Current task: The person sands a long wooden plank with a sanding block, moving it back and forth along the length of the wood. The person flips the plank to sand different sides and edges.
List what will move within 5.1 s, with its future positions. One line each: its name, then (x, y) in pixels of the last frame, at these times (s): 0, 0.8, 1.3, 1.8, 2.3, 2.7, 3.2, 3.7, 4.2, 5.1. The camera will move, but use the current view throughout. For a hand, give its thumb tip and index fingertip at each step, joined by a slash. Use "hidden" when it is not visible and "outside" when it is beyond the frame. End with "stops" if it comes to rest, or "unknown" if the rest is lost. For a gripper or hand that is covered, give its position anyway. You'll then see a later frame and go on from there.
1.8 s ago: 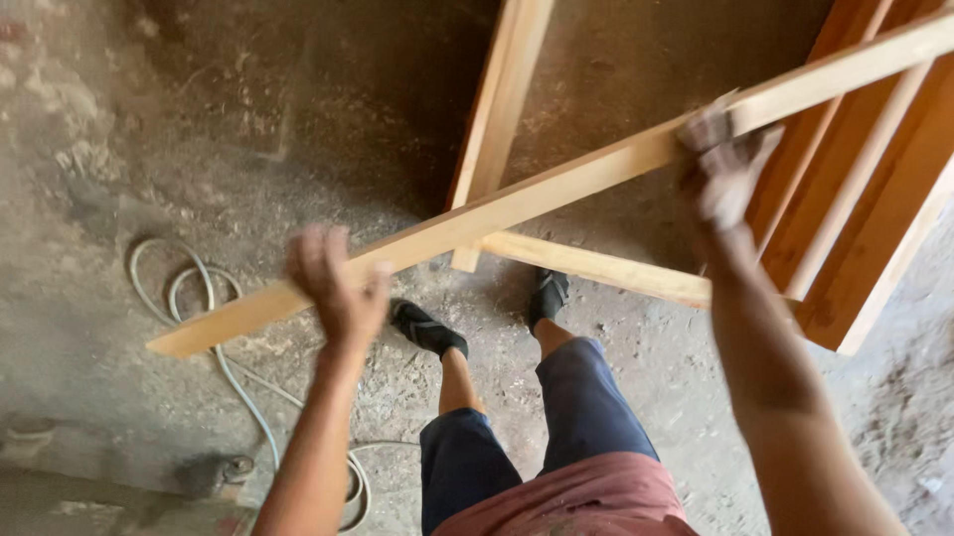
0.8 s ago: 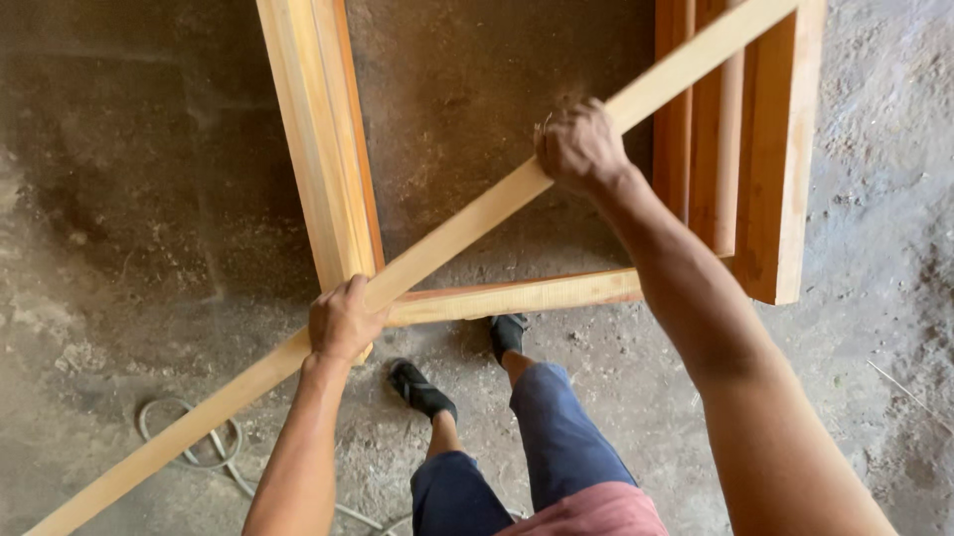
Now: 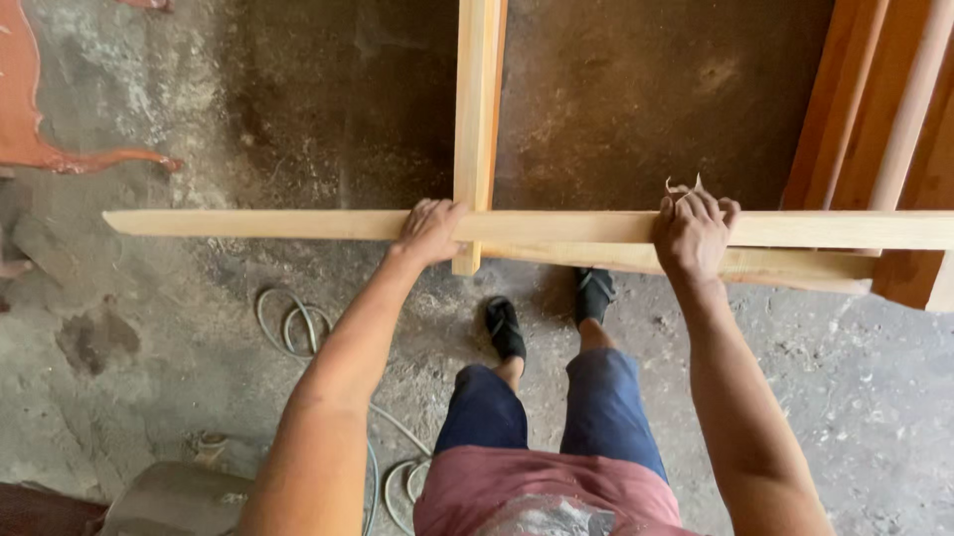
long pale wooden plank: (611, 228) (684, 240) (712, 239) (859, 241) (890, 243) (893, 241) (895, 242) (892, 237) (895, 241) (904, 242)
folded reddish sandpaper pad: (684, 197) (903, 263) outside outside outside outside outside outside outside outside
left hand: (464, 245)/(466, 206) (521, 179)/(496, 164) (502, 182)/(484, 171) (864, 208)/(838, 177) (867, 209)/(843, 184) (870, 208)/(845, 185) (868, 209)/(844, 184) (872, 210)/(852, 186) stops
right hand: (669, 200)/(670, 206) (847, 258)/(850, 239) (933, 271)/(947, 251) outside outside outside outside outside outside outside

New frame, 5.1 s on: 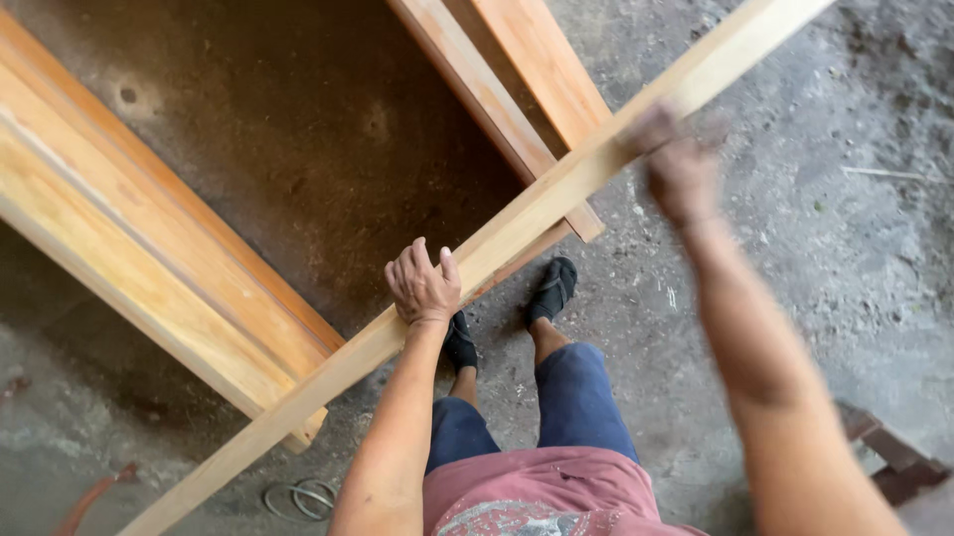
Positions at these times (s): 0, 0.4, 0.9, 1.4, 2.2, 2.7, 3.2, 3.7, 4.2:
long pale wooden plank: (492, 246) (480, 243) (499, 239) (512, 237) (508, 232) (561, 164) (590, 160) (617, 130) (619, 140)
folded reddish sandpaper pad: (650, 130) (502, 239) (560, 185) (620, 138) (559, 187) (682, 95) outside outside outside
left hand: (444, 250)/(420, 239) (443, 246)/(421, 234) (443, 249)/(421, 237) (443, 255)/(421, 243) (439, 251)/(425, 237) (554, 144)/(530, 139) (583, 126)/(558, 122) (634, 84)/(609, 85) (640, 81)/(615, 81)
right hand: (642, 141)/(636, 140) (550, 238)/(523, 211) (589, 182)/(586, 150) (621, 149)/(631, 110) (590, 203)/(568, 168) (706, 108)/(699, 58) outside outside outside

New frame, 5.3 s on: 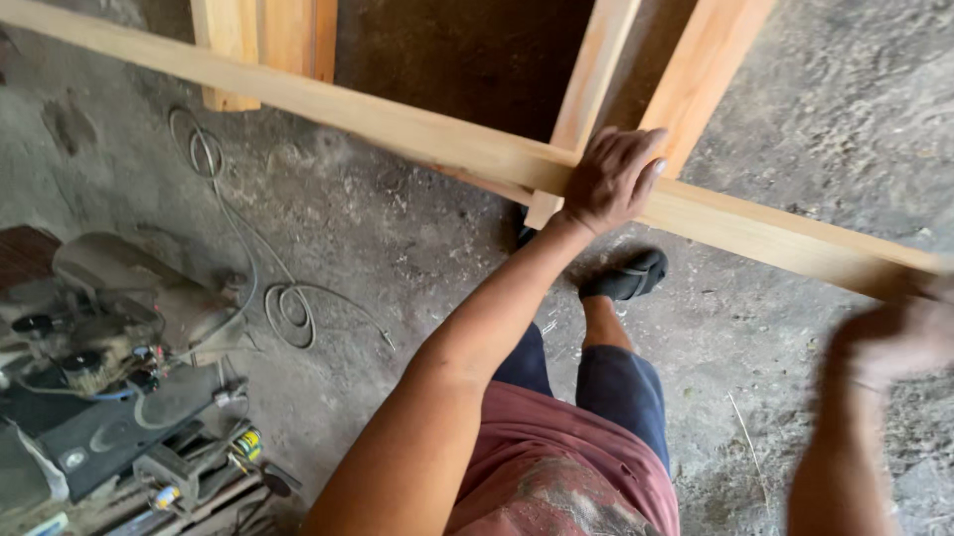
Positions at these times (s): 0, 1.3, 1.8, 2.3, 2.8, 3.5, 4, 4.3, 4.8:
long pale wooden plank: (499, 155) (534, 164) (542, 173) (555, 169) (555, 169) (574, 174) stops
folded reddish sandpaper pad: (927, 287) (558, 178) (920, 287) (639, 269) (734, 301) outside outside (690, 238) (691, 240)
left hand: (660, 162)/(656, 131) (415, 69)/(405, 61) (415, 65)/(408, 60) (595, 250)/(595, 239) (644, 217)/(650, 203) (615, 152)/(609, 115) stops
right hand: (818, 270)/(851, 236) (556, 201)/(551, 160) (892, 276)/(904, 262) (672, 275)/(674, 273) (769, 316)/(749, 302) (934, 306)/outside (926, 318)/outside (720, 275)/(733, 229) (719, 274)/(721, 228)

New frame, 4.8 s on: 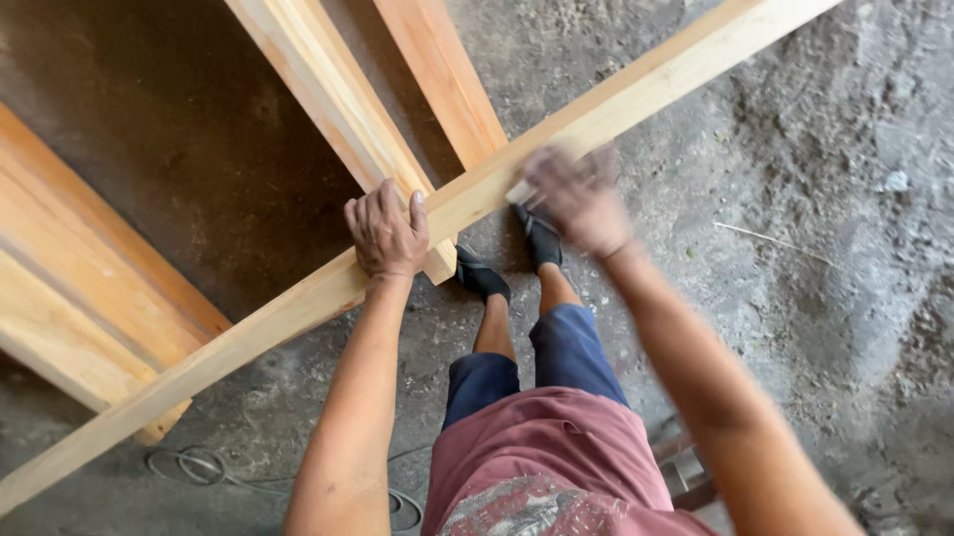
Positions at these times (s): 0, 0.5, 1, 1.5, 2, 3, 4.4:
long pale wooden plank: (440, 213) (439, 213) (436, 219) (441, 211) (469, 184) (446, 229) (420, 211)
folded reddish sandpaper pad: (535, 182) (485, 202) (461, 222) (455, 198) (669, 59) hidden (368, 270)
left hand: (416, 190)/(388, 177) (419, 189)/(390, 179) (413, 190)/(387, 181) (410, 184)/(385, 176) (411, 191)/(388, 179) (408, 199)/(386, 185) (390, 287)/(376, 266)
right hand: (579, 181)/(540, 156) (537, 207)/(504, 181) (501, 221)/(475, 197) (479, 204)/(466, 190) (709, 76)/(702, 41) unknown

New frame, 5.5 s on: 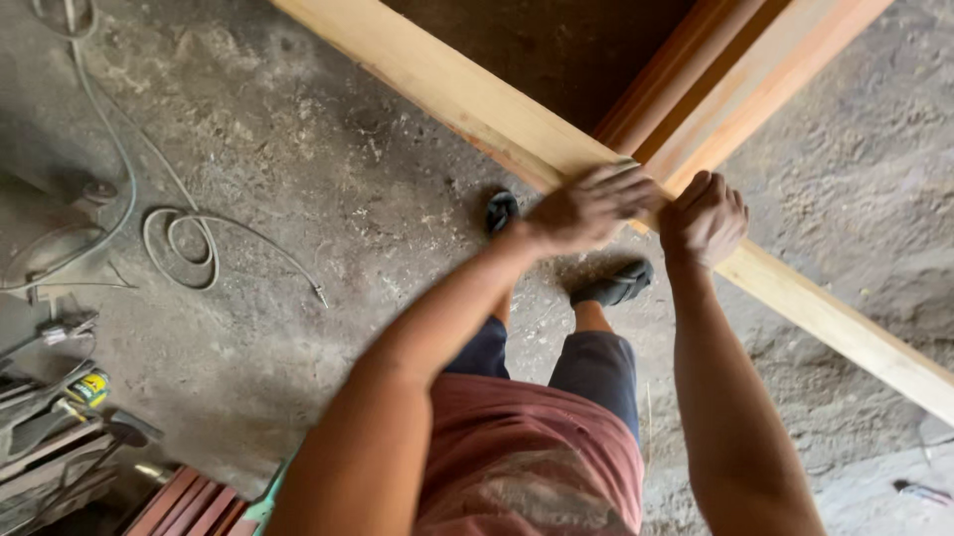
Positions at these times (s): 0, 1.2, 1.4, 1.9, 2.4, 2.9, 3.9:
long pale wooden plank: (596, 168) (597, 179) (592, 168) (581, 168) (582, 160) (577, 165) (568, 162)
folded reddish sandpaper pad: (623, 177) (576, 177) (302, 29) (345, 59) (565, 121) (599, 186) (436, 75)
left hand: (595, 198)/(622, 179) (572, 196)/(585, 202) (375, 52)/(376, 18) (395, 70)/(403, 59) (567, 150)/(569, 154) (587, 191)/(608, 167) (461, 102)/(459, 83)
right hand: (703, 176)/(694, 196) (707, 175)/(697, 167) (698, 171)/(693, 168) (693, 167)/(690, 167) (694, 171)/(691, 174) (690, 172)/(685, 179) (692, 176)/(684, 179)

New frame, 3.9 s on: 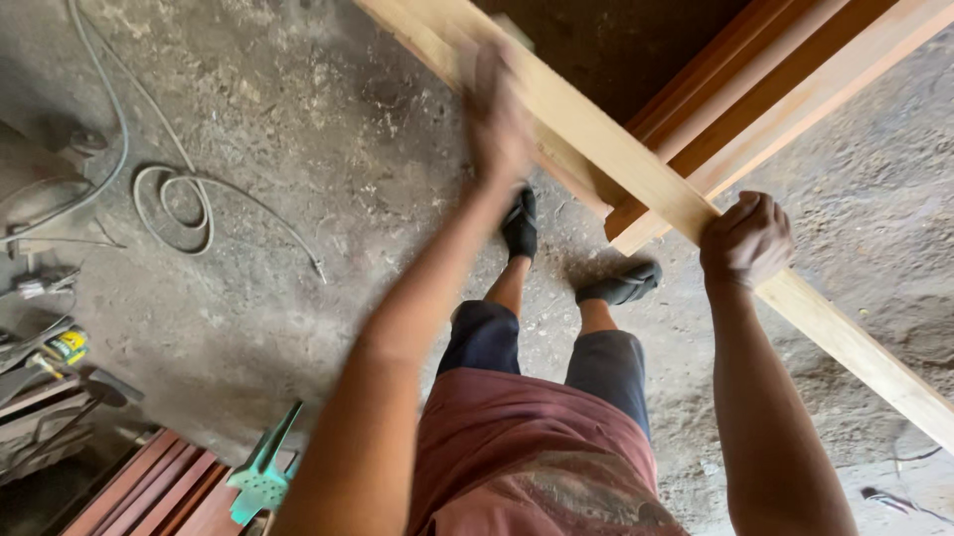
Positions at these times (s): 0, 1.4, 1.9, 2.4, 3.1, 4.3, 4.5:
long pale wooden plank: (619, 156) (618, 159) (624, 160) (630, 168) (664, 204) (602, 129) (602, 129)
folded reddish sandpaper pad: (499, 45) (654, 159) (619, 134) (633, 173) (658, 241) (626, 248) (774, 301)
left hand: (522, 78)/(523, 57) (663, 169)/(682, 169) (615, 153)/(636, 129) unknown
right hand: (750, 190)/(739, 191) (752, 191)/(739, 199) (750, 196)/(740, 202) (748, 192)/(738, 198) (770, 242)/(753, 215) (659, 276)/(644, 258) (762, 301)/(737, 303)

